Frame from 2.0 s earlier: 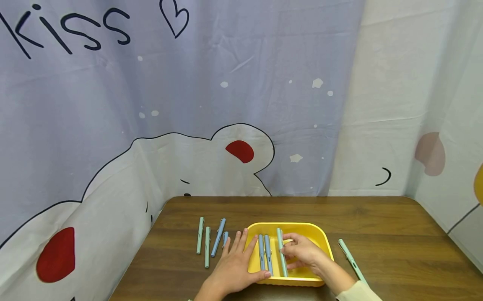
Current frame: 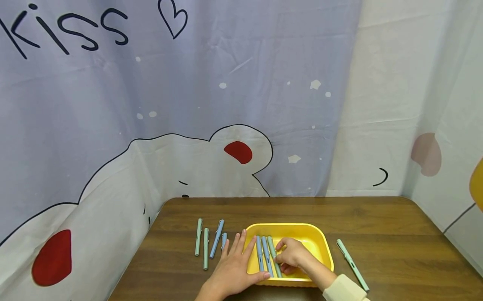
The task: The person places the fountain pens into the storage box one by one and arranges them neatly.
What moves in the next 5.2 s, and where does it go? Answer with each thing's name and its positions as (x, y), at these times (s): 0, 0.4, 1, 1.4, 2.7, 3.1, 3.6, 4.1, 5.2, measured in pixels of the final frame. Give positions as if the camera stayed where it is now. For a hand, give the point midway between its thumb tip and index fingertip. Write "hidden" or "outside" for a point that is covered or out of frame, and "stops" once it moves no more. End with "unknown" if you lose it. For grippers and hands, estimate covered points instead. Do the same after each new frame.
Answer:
right hand: (273, 255) (273, 256) (273, 256) (279, 250) (332, 242) (344, 248) (343, 256) stops

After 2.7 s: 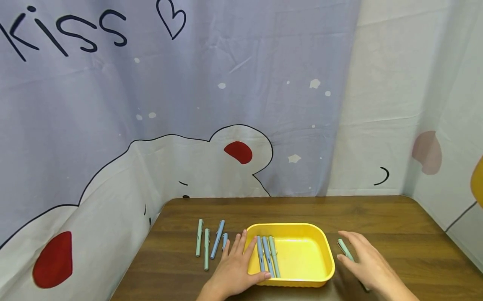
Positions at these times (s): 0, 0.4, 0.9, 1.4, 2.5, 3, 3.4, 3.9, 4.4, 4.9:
light green fountain pen: (353, 264) (353, 264) (353, 264) (353, 264) (353, 264) (348, 258) (344, 255) (338, 252) (326, 248) (316, 248)
right hand: (333, 242) (345, 248) (344, 256) (345, 257) (344, 257) (340, 249) (337, 246) (330, 241) (318, 237) (309, 237)

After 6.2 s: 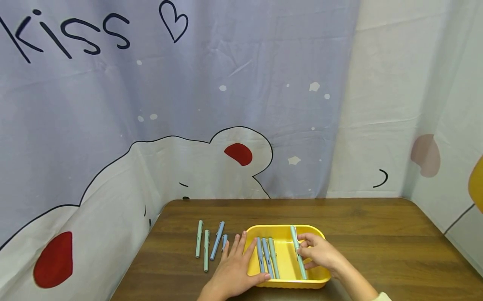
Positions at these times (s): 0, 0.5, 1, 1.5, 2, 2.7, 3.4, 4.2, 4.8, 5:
light green fountain pen: (298, 253) (292, 255) (287, 256) (284, 258) stops
right hand: (292, 243) (286, 247) (282, 249) (280, 252) (278, 254) (279, 253) (282, 248) (304, 237) (312, 243) (313, 245)

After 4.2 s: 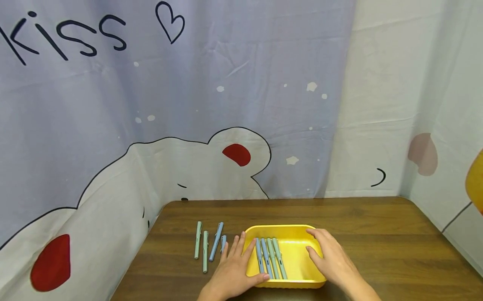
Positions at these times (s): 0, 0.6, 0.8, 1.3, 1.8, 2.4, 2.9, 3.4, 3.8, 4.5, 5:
right hand: (302, 237) (310, 242) (311, 245) (308, 250) stops

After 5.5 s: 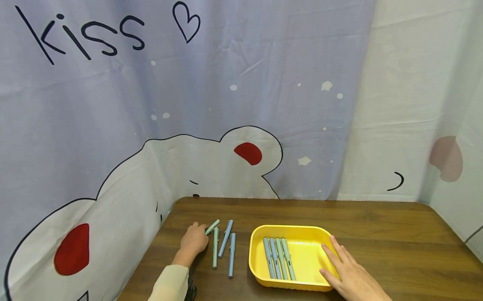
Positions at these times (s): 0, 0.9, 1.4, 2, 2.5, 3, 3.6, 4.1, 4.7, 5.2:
light green fountain pen: (206, 233) (205, 230) (213, 230) (225, 231) (242, 236) (263, 240) (281, 245) (293, 249) (304, 250) (310, 253)
left hand: (205, 231) (204, 224) (214, 225) (228, 224) (243, 230) (262, 233) (280, 236) (293, 240) (303, 242) (308, 247)

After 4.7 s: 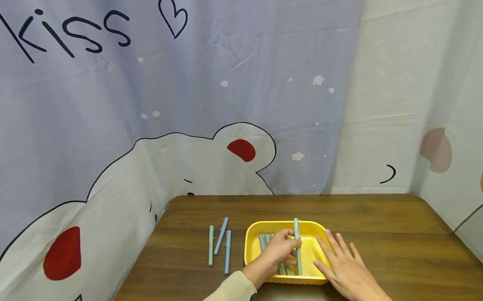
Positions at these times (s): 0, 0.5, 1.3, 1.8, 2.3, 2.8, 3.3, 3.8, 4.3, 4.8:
light green fountain pen: (298, 247) (304, 249) (310, 252) (312, 254) stops
left hand: (298, 238) (303, 242) (308, 246) (311, 254) (312, 257) (311, 253) (309, 254) (309, 250) (302, 233) (298, 233)

